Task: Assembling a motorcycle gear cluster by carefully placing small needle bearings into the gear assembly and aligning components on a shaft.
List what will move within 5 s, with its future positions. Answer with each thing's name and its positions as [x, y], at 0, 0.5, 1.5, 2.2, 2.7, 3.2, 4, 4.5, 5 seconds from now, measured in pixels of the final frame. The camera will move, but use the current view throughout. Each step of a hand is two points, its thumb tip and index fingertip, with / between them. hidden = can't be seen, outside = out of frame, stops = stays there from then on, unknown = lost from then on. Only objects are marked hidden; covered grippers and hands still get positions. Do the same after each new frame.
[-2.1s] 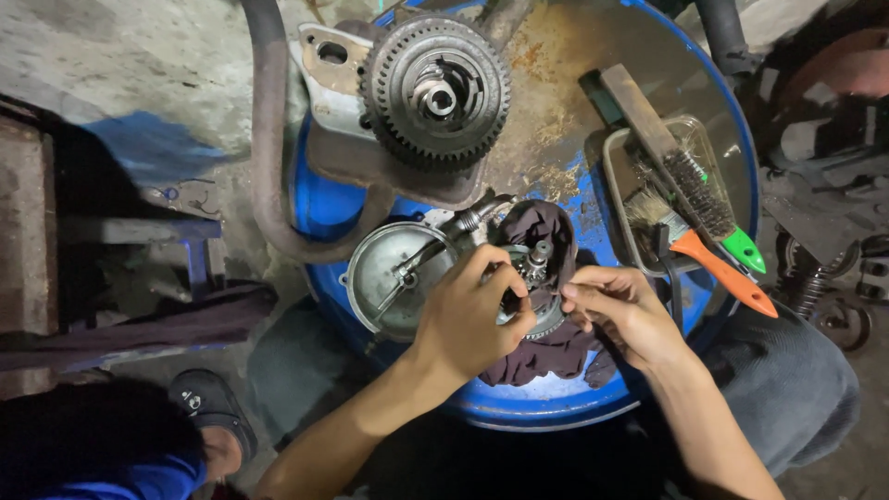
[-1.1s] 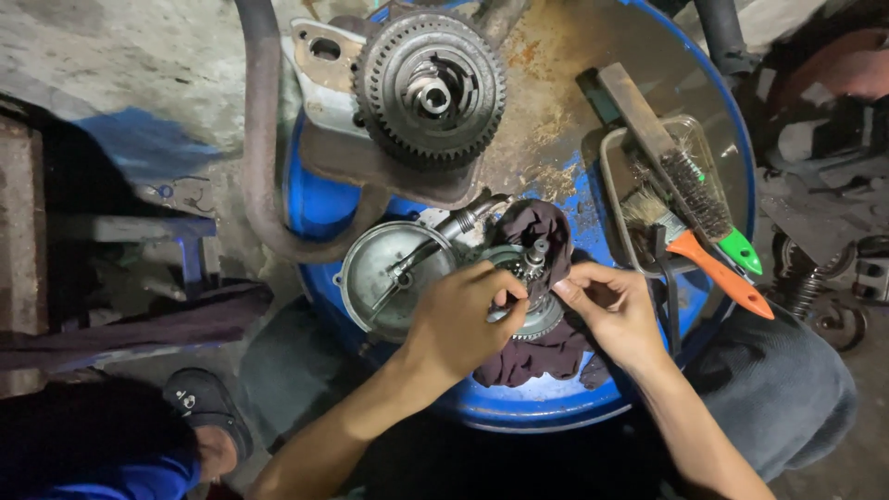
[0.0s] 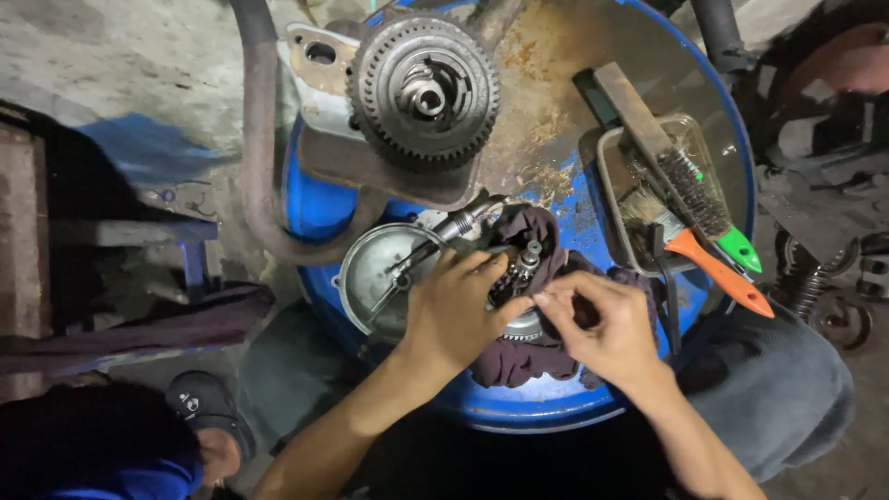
left hand: [529, 303]/[502, 257] [528, 305]/[502, 258] [524, 310]/[504, 261] [524, 310]/[505, 263] [520, 282]/[534, 243] [536, 286]/[544, 258] [555, 290]/[547, 251] [545, 282]/[528, 255] [541, 275]/[538, 254]
right hand: [536, 295]/[541, 299] [527, 299]/[531, 323] [534, 304]/[545, 327] [543, 298]/[547, 322] [585, 288]/[584, 310] [638, 255]/[639, 286] [595, 290]/[593, 319] [565, 282]/[566, 306] [577, 277]/[586, 311]

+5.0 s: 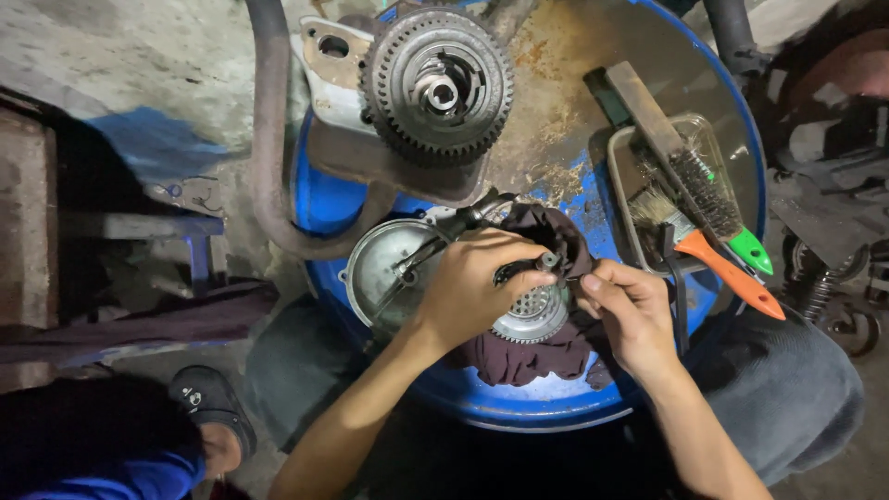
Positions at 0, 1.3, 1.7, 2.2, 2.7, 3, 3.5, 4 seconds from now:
stepped metal gear cluster on shaft: [529, 296] [532, 253] [534, 253] [534, 272] [529, 270] [526, 271] [523, 271] [518, 275]
thin metal needle pin: hidden [599, 243] [610, 269] [627, 291] [623, 273] [621, 263] [613, 274] [580, 264]
left hand: [552, 271]/[549, 250] [524, 179]/[525, 182] [524, 176]/[520, 177] [525, 198]/[520, 204] [519, 198]/[523, 204] [519, 198]/[527, 209] [511, 197]/[517, 206] [500, 210]/[517, 203]
right hand: [587, 275]/[595, 309] [608, 251]/[594, 273] [585, 285]/[611, 305] [561, 302]/[631, 328] [593, 300]/[625, 301] [590, 292]/[623, 293] [634, 279]/[609, 306] [596, 273]/[586, 266]

